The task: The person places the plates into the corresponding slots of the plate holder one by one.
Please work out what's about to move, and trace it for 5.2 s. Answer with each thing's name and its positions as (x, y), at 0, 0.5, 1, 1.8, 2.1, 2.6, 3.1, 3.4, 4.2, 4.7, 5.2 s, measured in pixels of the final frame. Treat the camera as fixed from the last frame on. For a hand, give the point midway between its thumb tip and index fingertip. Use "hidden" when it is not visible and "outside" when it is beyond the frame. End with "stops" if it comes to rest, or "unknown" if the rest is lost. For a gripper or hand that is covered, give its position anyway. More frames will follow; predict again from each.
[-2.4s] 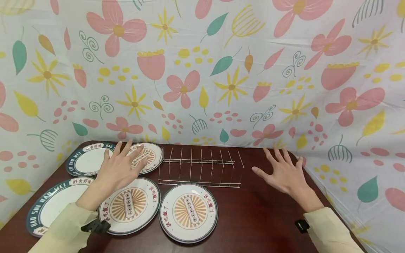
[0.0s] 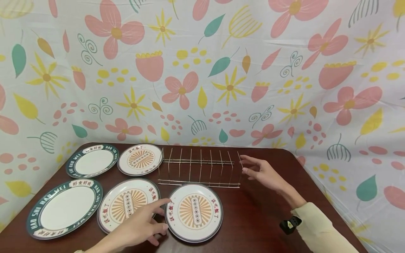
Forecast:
white plate with orange sunburst: (194, 212) (198, 212) (199, 212) (199, 211) (198, 213) (196, 214) (193, 210) (191, 205) (172, 173) (156, 156) (145, 149)
left hand: (176, 213) (180, 211) (185, 207) (185, 200) (186, 197) (186, 196) (186, 194) (183, 191) (159, 164) (141, 148) (131, 141)

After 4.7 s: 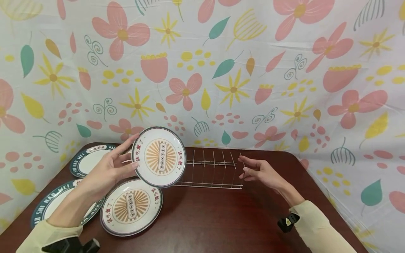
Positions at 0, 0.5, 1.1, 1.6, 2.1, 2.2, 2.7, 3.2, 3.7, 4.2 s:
white plate with orange sunburst: (159, 157) (149, 149) (146, 148) (148, 148) (155, 150) (157, 150) (161, 150) (164, 156) (165, 157) (166, 159)
left hand: (145, 148) (135, 142) (133, 140) (138, 140) (149, 141) (151, 141) (157, 141) (164, 143) (166, 144) (169, 145)

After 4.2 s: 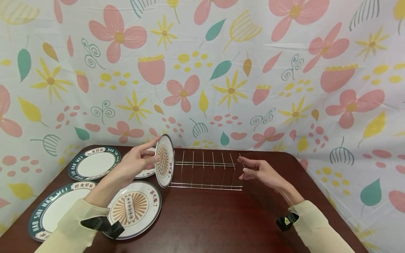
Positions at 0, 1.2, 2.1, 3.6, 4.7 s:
left hand: (167, 146) (169, 143) (168, 145) (130, 186) (132, 193)

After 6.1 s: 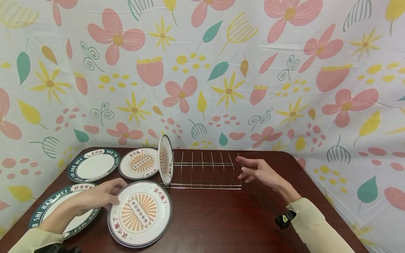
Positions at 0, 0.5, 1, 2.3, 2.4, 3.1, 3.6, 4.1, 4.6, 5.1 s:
white plate with orange sunburst: (140, 214) (141, 214) (142, 213) (154, 214) (156, 214) (160, 205) (160, 196) (161, 193) (164, 186) (166, 182)
left hand: (130, 196) (136, 188) (135, 188) (146, 193) (147, 194) (152, 187) (155, 181) (157, 178) (161, 173) (166, 172)

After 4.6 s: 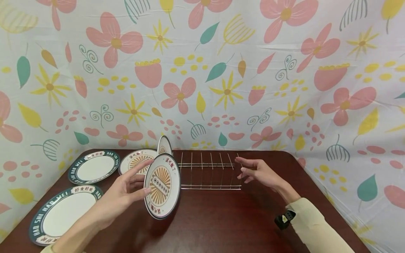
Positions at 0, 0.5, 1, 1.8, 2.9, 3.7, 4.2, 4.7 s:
white plate with orange sunburst: (162, 186) (165, 183) (169, 181) (171, 173) (174, 168) (174, 164) stops
left hand: (159, 174) (165, 173) (171, 172) (174, 166) (178, 164) (178, 158) stops

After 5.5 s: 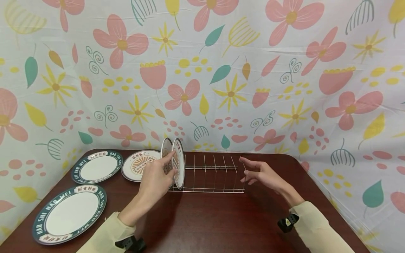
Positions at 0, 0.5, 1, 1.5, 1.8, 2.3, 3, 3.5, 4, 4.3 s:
large teal-rimmed white plate: (70, 213) (70, 213) (70, 213) (70, 213) (70, 213) (70, 213) (70, 213) (71, 212) (76, 212) (78, 212)
left hand: (183, 160) (182, 162) (171, 161) (148, 162) (128, 167) (96, 179) (68, 197) (65, 203) (66, 204) (68, 205)

